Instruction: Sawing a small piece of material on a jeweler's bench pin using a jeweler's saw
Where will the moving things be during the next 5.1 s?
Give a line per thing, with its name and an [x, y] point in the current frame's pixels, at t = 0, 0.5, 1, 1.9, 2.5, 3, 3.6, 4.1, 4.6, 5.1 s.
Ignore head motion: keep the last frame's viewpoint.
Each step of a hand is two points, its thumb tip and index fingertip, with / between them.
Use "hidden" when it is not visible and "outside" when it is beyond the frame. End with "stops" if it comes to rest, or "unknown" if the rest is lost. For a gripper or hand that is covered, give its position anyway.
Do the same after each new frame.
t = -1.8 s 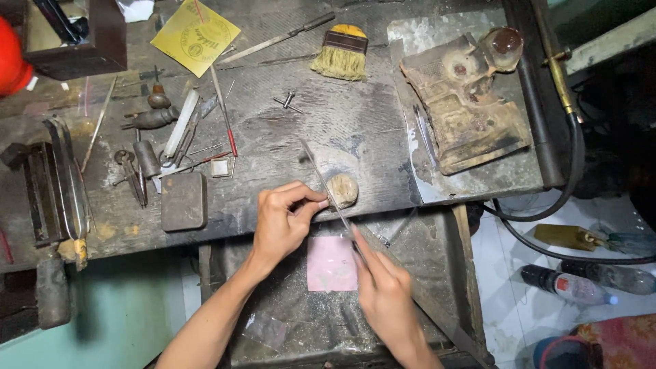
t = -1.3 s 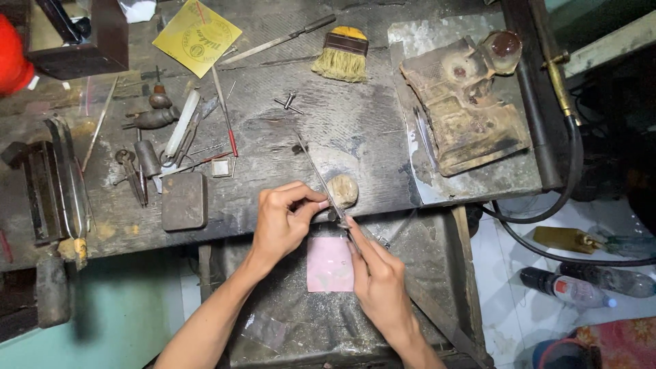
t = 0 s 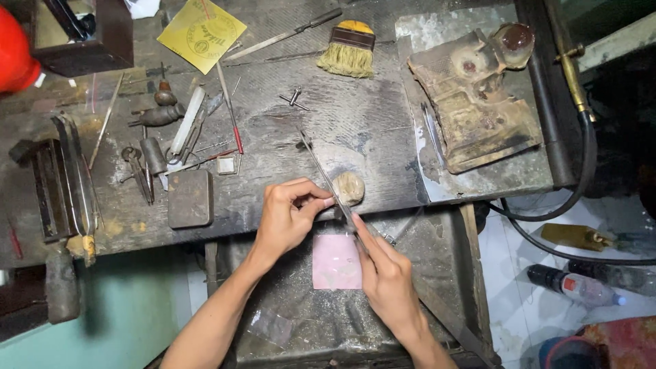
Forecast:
jeweler's saw: [340, 205] [347, 216] [356, 233] [361, 240] [344, 207] [344, 208] [362, 241] [359, 233] stops
right hand: [360, 248]/[356, 218] [367, 265]/[366, 230] [383, 288]/[375, 252] [384, 294]/[382, 261] [354, 246]/[356, 215] [363, 258]/[362, 224] [385, 295]/[383, 261] [382, 283]/[378, 252] [379, 281]/[377, 251] [373, 285]/[375, 246]

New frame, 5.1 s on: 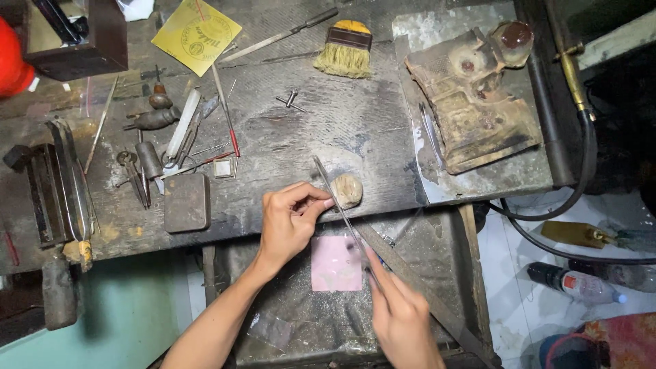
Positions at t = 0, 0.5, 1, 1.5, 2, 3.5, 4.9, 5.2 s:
jeweler's saw: [355, 234] [342, 208] [340, 209] [350, 230] [358, 243] [364, 230] [404, 224] [400, 226]
small flat metal strip: [332, 201] [332, 201] [331, 201] [331, 202] [331, 201] [332, 200] [304, 213] [304, 213]
left hand: [330, 199]/[329, 204] [328, 200]/[330, 203] [329, 200]/[328, 205] [328, 201]/[328, 205] [329, 200]/[328, 205] [332, 201]/[328, 204] [277, 222]/[260, 241] [235, 206]/[229, 185]
right hand: [371, 288]/[372, 249] [355, 256]/[358, 223] [357, 256]/[356, 223] [369, 284]/[367, 248] [381, 298]/[379, 265] [376, 280]/[386, 254] [402, 287]/[409, 262] [397, 289]/[408, 261]

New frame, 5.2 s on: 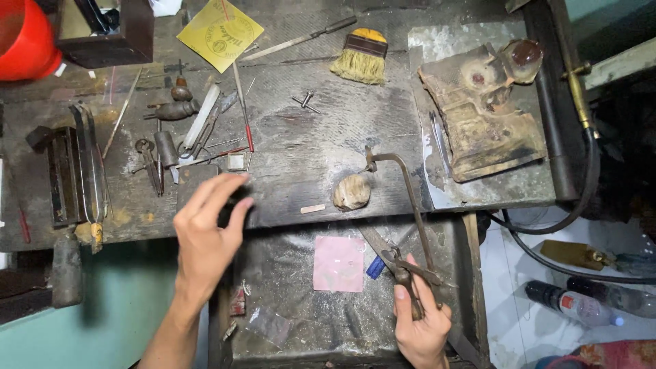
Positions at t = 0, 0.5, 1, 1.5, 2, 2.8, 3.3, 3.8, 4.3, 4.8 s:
jeweler's saw: [405, 228] [399, 234] [373, 249] [354, 261] [377, 252] [392, 230] [367, 217] [347, 207] [346, 204] [352, 218]
small flat metal strip: [313, 209] [313, 209] [313, 209] [313, 209] [313, 209] [322, 209] [341, 199] stops
white wax candle stick: [202, 117] [201, 117] [301, 203] [322, 234] [209, 123] [202, 119] stops
left hand: [248, 196]/[244, 176] [201, 140]/[189, 123] [279, 227]/[293, 204] [303, 251]/[318, 230] [208, 140]/[201, 120] [320, 207]/[320, 206] [342, 198]/[342, 196] [336, 196]/[339, 198] stops
right hand: [399, 289]/[411, 262] [393, 294]/[405, 272] [375, 301]/[386, 281] [363, 312]/[374, 294] [379, 301]/[386, 280] [386, 299]/[402, 270] [366, 269]/[368, 260] [362, 249]/[363, 225] [362, 246]/[360, 221] [368, 264]/[367, 239]

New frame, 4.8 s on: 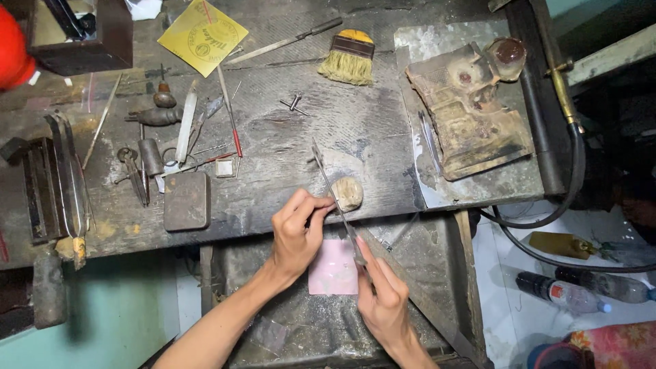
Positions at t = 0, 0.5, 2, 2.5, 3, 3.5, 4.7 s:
jeweler's saw: [345, 221] [341, 208] [360, 244] [352, 230] [343, 211] stops
right hand: [363, 267]/[362, 241] [353, 255]/[356, 226] [380, 297]/[379, 268] [366, 283]/[366, 247] [356, 262]/[361, 227] [359, 264]/[359, 230] [356, 262]/[358, 225]

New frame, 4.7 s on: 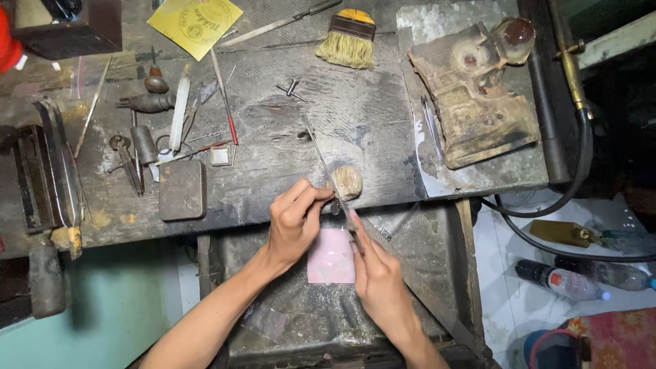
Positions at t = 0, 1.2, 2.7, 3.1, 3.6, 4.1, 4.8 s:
jeweler's saw: [339, 197] [342, 203] [354, 227] [354, 228] [356, 227] [343, 208] [349, 213]
right hand: [355, 253]/[357, 215] [356, 261]/[359, 219] [377, 292]/[372, 244] [381, 293]/[374, 247] [375, 287]/[372, 243] [363, 263]/[359, 222] [366, 268]/[364, 231]

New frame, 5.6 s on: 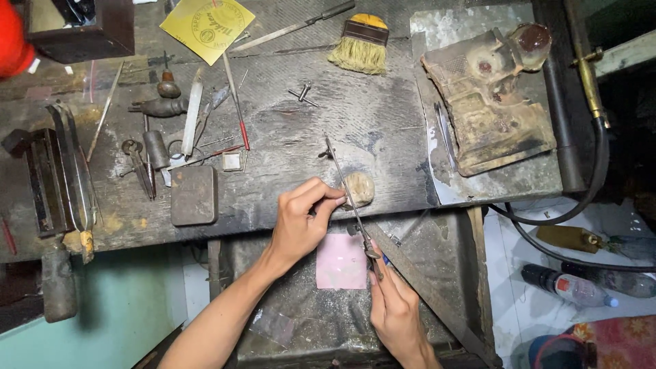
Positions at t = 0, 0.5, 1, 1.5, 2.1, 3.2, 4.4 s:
jeweler's saw: [359, 218] [360, 218] [360, 219] [385, 223] [401, 218] [404, 220] [408, 217]
small flat metal strip: [344, 197] [346, 198] [346, 198] [343, 196] [356, 223] [344, 222] [328, 204]
left hand: [339, 196]/[341, 199] [341, 197]/[342, 199] [340, 196]/[342, 200] [337, 197]/[342, 187] [351, 238]/[366, 223] [351, 225]/[347, 217] [322, 204]/[322, 200]
right hand: [372, 278]/[375, 248] [372, 280]/[378, 252] [370, 280]/[372, 256] [388, 287]/[384, 273] [402, 285]/[407, 263] [396, 287]/[412, 261] [397, 287]/[407, 265]

